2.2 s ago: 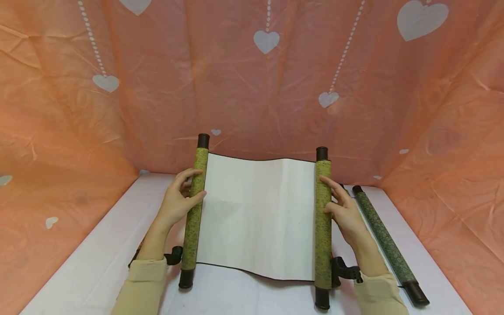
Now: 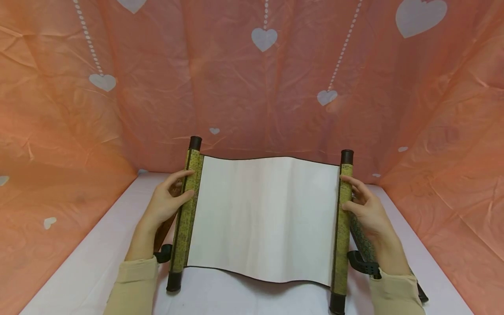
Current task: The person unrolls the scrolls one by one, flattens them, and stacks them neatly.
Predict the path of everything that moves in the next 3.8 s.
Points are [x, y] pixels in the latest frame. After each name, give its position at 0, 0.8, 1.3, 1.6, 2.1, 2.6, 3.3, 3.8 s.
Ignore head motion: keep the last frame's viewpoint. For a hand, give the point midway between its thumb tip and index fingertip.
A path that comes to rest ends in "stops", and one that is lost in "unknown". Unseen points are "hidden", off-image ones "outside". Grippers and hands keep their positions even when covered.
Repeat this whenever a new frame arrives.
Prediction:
yellow-green patterned scroll: [263, 219] [264, 218] [264, 219] [263, 219] [263, 218] [263, 218] [261, 216] [249, 214]
left hand: [191, 181] [190, 181] [189, 181] [188, 181] [188, 181] [185, 181] [176, 176] [161, 170]
right hand: [337, 188] [338, 188] [341, 189] [337, 190] [340, 189] [342, 189] [352, 186] [340, 182]

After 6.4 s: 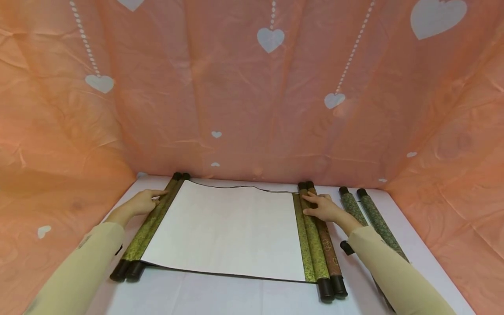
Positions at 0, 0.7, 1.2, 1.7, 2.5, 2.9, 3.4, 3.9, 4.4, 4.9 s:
dark green patterned scroll: [375, 240] [375, 240] [375, 240] [375, 240] [375, 240] [377, 241] [375, 241] [372, 234] [361, 218] [326, 216]
left hand: [160, 197] [157, 207] [188, 210] [258, 199] [347, 227] [359, 238] [363, 237] [363, 226] [351, 213] [316, 209]
right hand: [300, 203] [302, 216] [310, 212] [349, 197] [382, 230] [382, 232] [377, 233] [375, 225] [369, 209] [333, 205]

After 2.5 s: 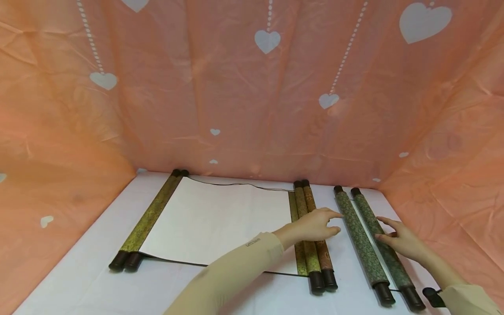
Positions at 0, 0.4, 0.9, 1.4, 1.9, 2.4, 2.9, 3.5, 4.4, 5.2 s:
dark green patterned scroll: [373, 238] [369, 237] [367, 238] [363, 231] [353, 214] [319, 211] [275, 213] [258, 218] stops
left hand: [340, 223] [352, 234] [356, 233] [355, 223] [343, 209] [310, 205] [269, 196] [252, 192] [245, 190] [244, 190]
right hand: [374, 227] [374, 229] [368, 230] [367, 222] [360, 206] [326, 201] [282, 205] [262, 209] [272, 207] [273, 205]

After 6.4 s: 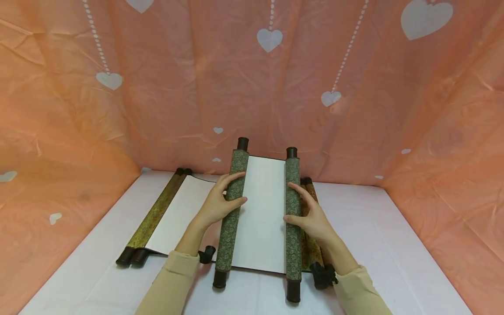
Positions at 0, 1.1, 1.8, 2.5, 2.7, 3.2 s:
left hand: [243, 186] [233, 184] [232, 182] [225, 177] [226, 178] unknown
right hand: [283, 201] [296, 200] [300, 191] [307, 189] [306, 189] unknown

